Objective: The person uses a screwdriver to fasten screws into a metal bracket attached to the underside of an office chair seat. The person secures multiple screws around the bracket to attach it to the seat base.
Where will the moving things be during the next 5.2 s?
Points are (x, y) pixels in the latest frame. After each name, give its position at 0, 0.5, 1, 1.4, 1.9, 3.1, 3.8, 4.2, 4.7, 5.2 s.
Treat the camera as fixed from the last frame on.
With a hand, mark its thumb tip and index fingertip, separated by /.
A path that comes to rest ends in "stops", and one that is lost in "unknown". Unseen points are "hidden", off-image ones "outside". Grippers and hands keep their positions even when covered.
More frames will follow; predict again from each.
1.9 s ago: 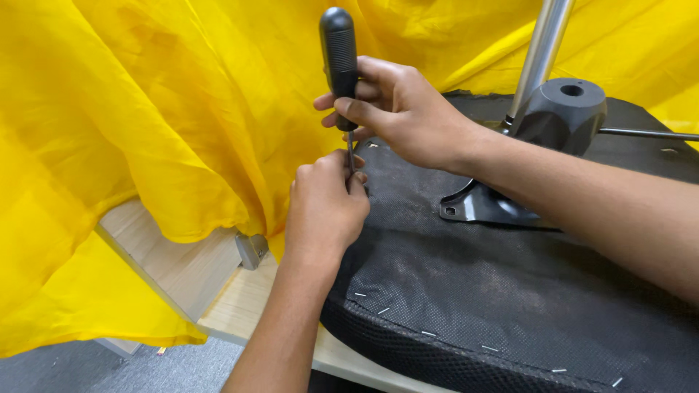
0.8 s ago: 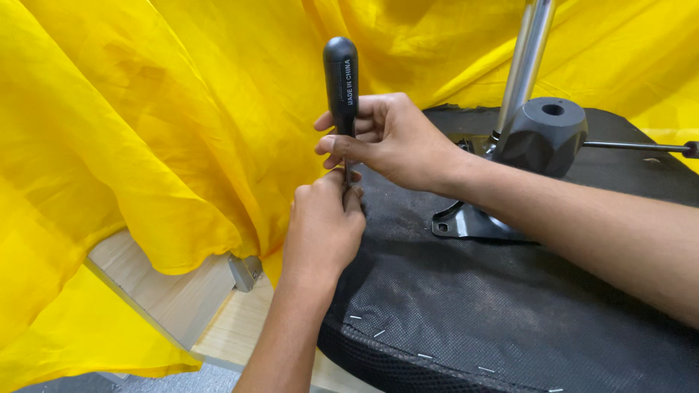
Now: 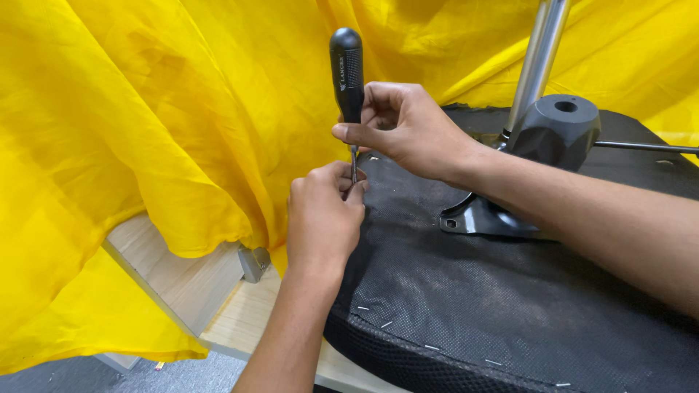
black-handled screwdriver: (351, 107) (354, 105) (344, 105) (345, 104) (344, 105) (351, 108) (357, 103) (355, 101) (357, 95) (415, 177)
right hand: (342, 131)/(347, 120) (346, 122)/(335, 102) (347, 116)/(340, 106) (350, 120)/(333, 107) (350, 123)/(334, 112) (333, 128)/(364, 119) (350, 109)/(338, 72) (340, 118)/(347, 104) (338, 108)/(337, 86) (421, 192)/(391, 165)

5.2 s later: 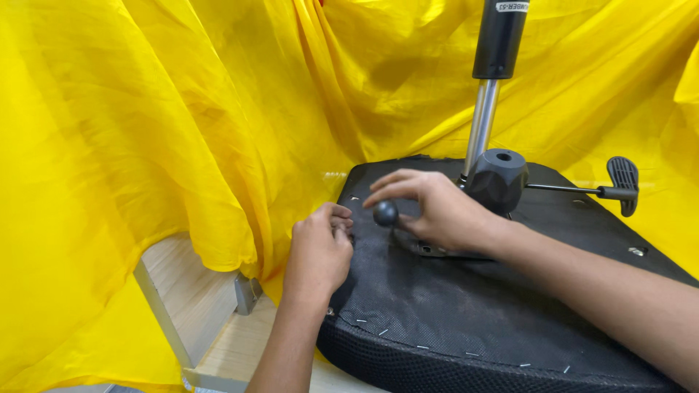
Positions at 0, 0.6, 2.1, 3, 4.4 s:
black-handled screwdriver: (387, 215) hidden (397, 244) stops
left hand: (339, 223)/(346, 215) (404, 211)/(402, 212) (632, 245)/(626, 244) (609, 232)/(602, 234) (351, 202)/(353, 196)
right hand: (394, 226)/(369, 205) (542, 235)/(531, 230) (599, 238)/(591, 227) (642, 239)/(636, 231) (360, 201)/(360, 195)

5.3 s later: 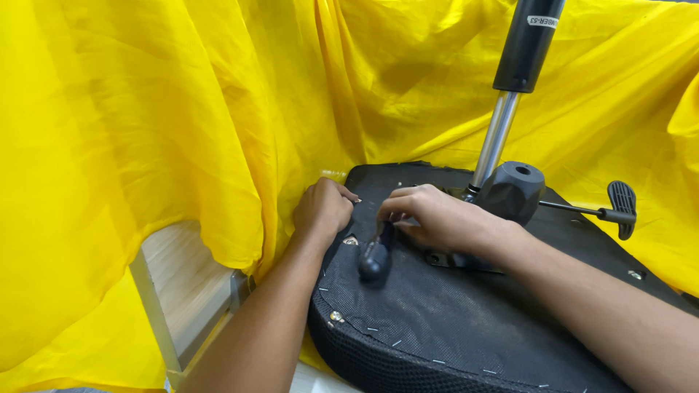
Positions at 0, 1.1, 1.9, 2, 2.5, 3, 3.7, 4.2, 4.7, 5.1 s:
black-handled screwdriver: (381, 247) (369, 138) (369, 135) (371, 135) (368, 133) (358, 133) (362, 137) (363, 135) (357, 131) (361, 130)
left hand: (346, 200)/(355, 200) (339, 201)/(347, 196) (353, 194)/(350, 184) (354, 193)/(351, 182) (357, 184)/(354, 185) (358, 188)/(350, 183) (357, 188)/(350, 185) (361, 181)/(354, 181) (362, 175)/(356, 180) (356, 180)/(357, 179)
right hand: (396, 229)/(380, 218) (359, 154)/(370, 143) (355, 151)/(365, 142) (359, 146)/(361, 142) (358, 147)/(358, 142) (352, 148)/(353, 143) (351, 141)/(354, 139) (349, 146)/(368, 147) (348, 140)/(359, 139) (353, 138)/(351, 134)

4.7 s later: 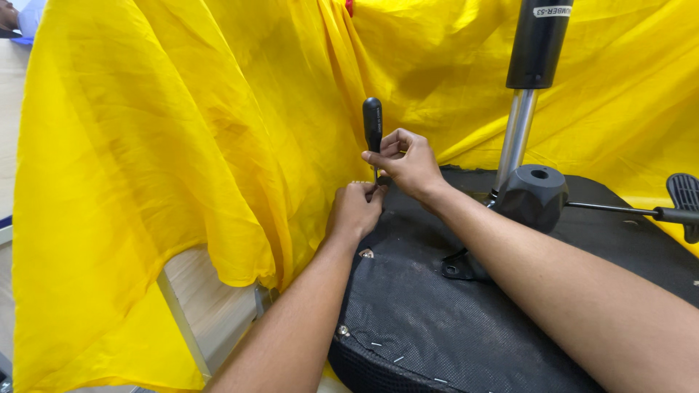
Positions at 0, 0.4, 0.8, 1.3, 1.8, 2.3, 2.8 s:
black-handled screwdriver: (374, 145) (377, 144) (382, 146) (386, 149) (384, 150) (379, 144) (394, 151)
right hand: (366, 154)/(379, 151) (371, 153)/(371, 148) (371, 153)/(379, 153) (369, 157)/(379, 155) (377, 163)/(371, 150) (377, 155)/(381, 145) (376, 162)/(400, 164)

